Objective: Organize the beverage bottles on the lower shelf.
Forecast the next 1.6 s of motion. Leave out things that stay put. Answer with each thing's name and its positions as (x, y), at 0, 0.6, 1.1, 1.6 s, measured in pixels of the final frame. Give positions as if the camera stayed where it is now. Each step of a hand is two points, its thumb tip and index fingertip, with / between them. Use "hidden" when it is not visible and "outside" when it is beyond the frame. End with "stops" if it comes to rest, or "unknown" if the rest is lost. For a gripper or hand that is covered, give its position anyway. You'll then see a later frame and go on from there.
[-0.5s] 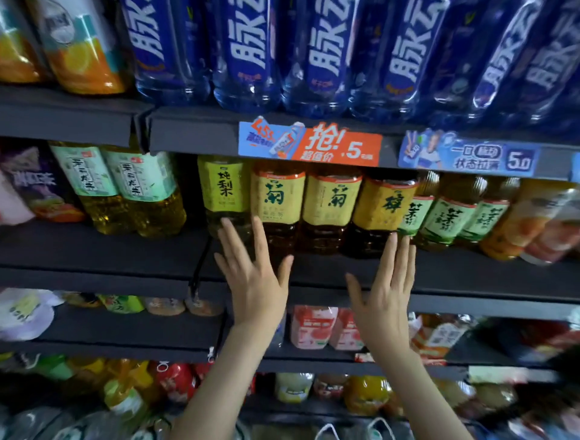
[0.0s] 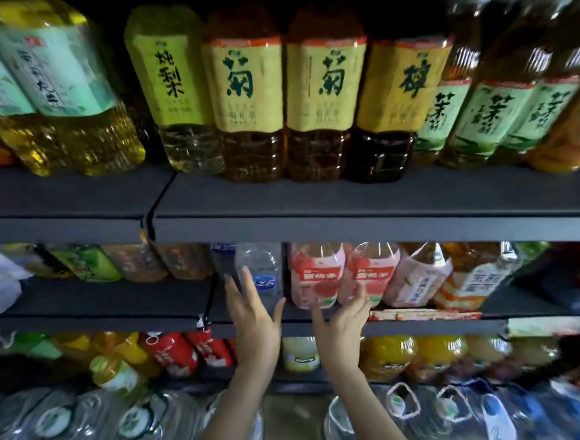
left hand: (285, 299)/(246, 263) (281, 293)/(243, 260) (406, 314)/(400, 270) (407, 282)/(442, 250)
right hand: (311, 303)/(356, 284) (288, 289)/(336, 273) (428, 305)/(496, 289) (439, 284)/(498, 264)

